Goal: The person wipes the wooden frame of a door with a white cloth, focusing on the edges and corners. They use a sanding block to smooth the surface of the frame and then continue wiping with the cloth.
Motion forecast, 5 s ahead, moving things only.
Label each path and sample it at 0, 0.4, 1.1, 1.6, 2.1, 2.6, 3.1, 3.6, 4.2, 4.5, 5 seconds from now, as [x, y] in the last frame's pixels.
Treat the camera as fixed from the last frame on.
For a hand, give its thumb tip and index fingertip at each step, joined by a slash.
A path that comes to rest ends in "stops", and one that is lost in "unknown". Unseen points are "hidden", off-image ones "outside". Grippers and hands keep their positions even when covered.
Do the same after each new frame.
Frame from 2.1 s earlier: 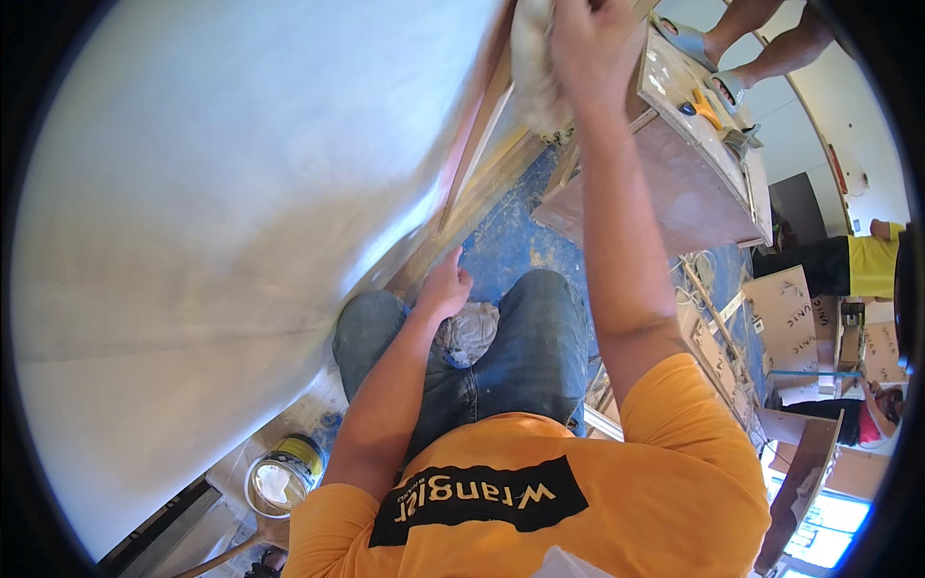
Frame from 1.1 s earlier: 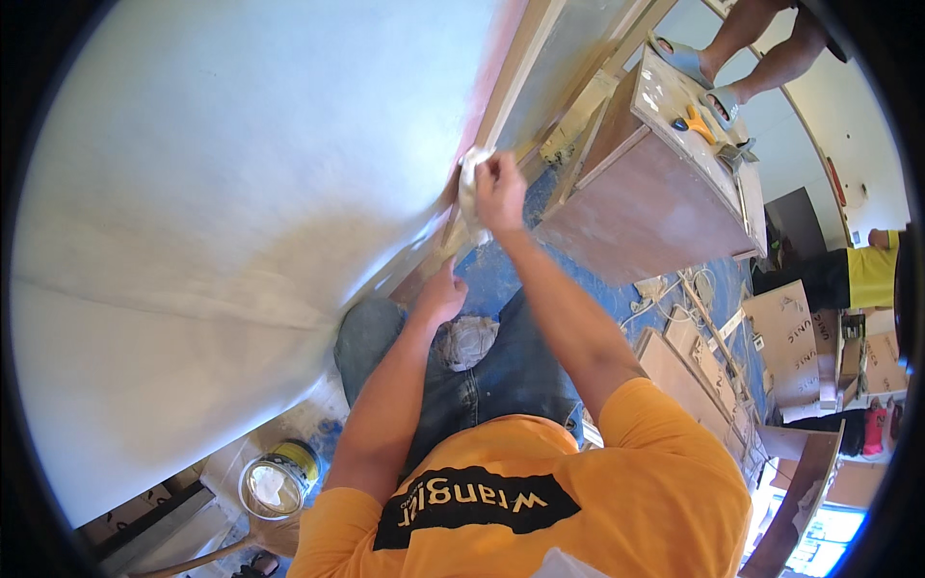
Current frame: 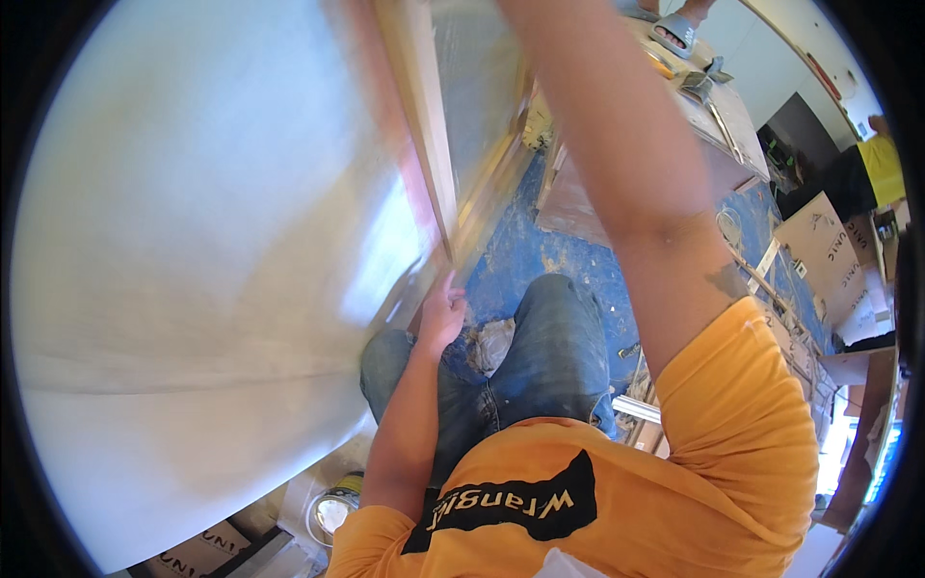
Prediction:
white cloth: [444, 238] [446, 245] [459, 297] [461, 291] [454, 287] [453, 288] [454, 287] [455, 286] [449, 287] [445, 291] [440, 288]
left hand: [459, 299]/[451, 271] [403, 253]/[382, 214] [469, 21]/outside outside unknown

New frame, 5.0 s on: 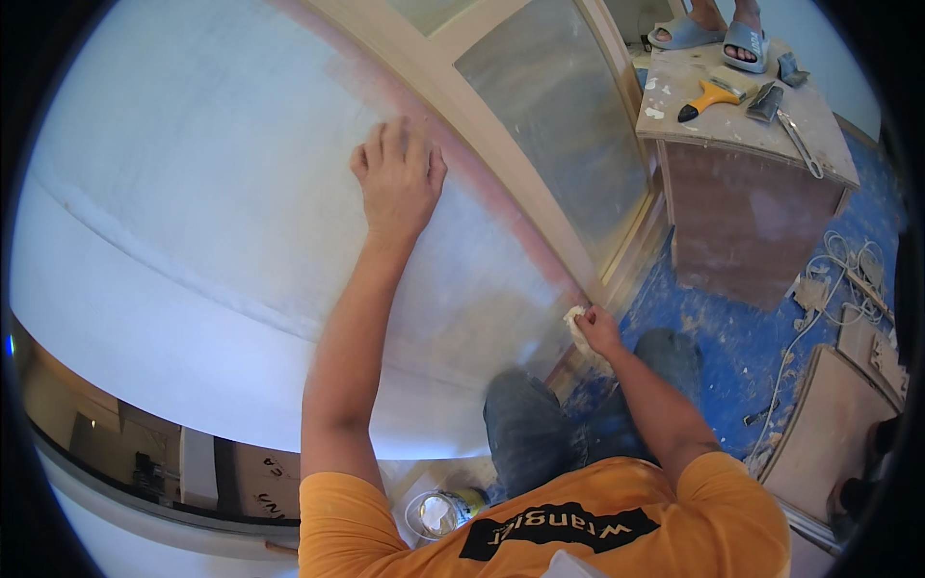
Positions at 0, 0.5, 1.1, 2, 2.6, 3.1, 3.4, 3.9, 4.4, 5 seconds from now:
white cloth: [578, 332] [591, 322] stops
left hand: [441, 155]/[429, 120] [434, 132]/[415, 104] [437, 151]/[432, 124] [419, 128]/[408, 96] [382, 80]/[363, 58] [410, 100]/[404, 70] [378, 73]/[367, 64] [358, 86]/[361, 55] [359, 82]/[358, 52] [369, 86]/[365, 54]
right hand: [577, 317]/[589, 321] [589, 304]/[600, 310] [595, 300]/[604, 308] stops

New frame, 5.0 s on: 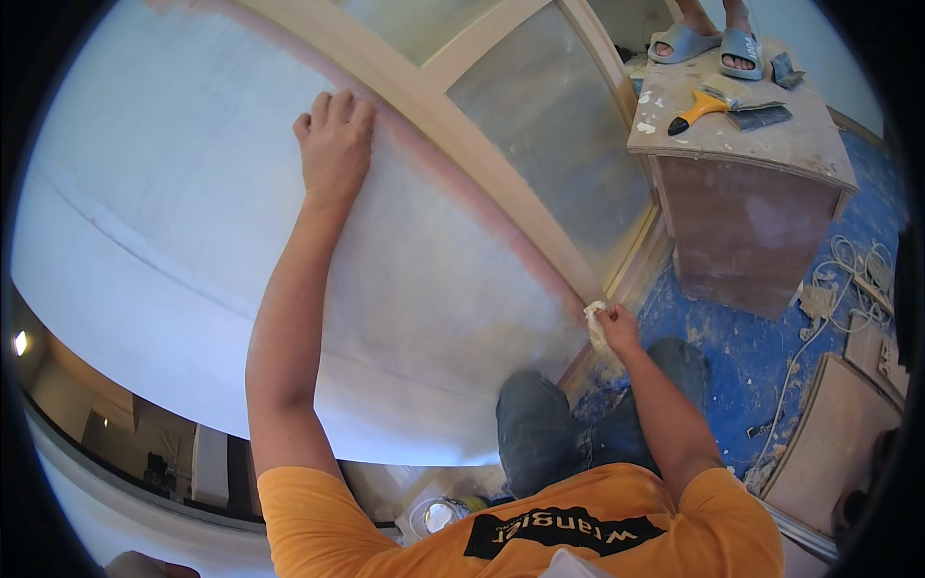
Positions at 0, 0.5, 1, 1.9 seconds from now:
white cloth: [596, 329] [597, 328] [597, 331] [556, 344]
left hand: [367, 118]/[362, 88] [362, 106]/[346, 92] [440, 214]/[439, 195] [522, 331]/[551, 321]
right hand: [597, 311]/[607, 319] [597, 310]/[606, 318] [597, 312]/[605, 320] [546, 303]/[545, 311]

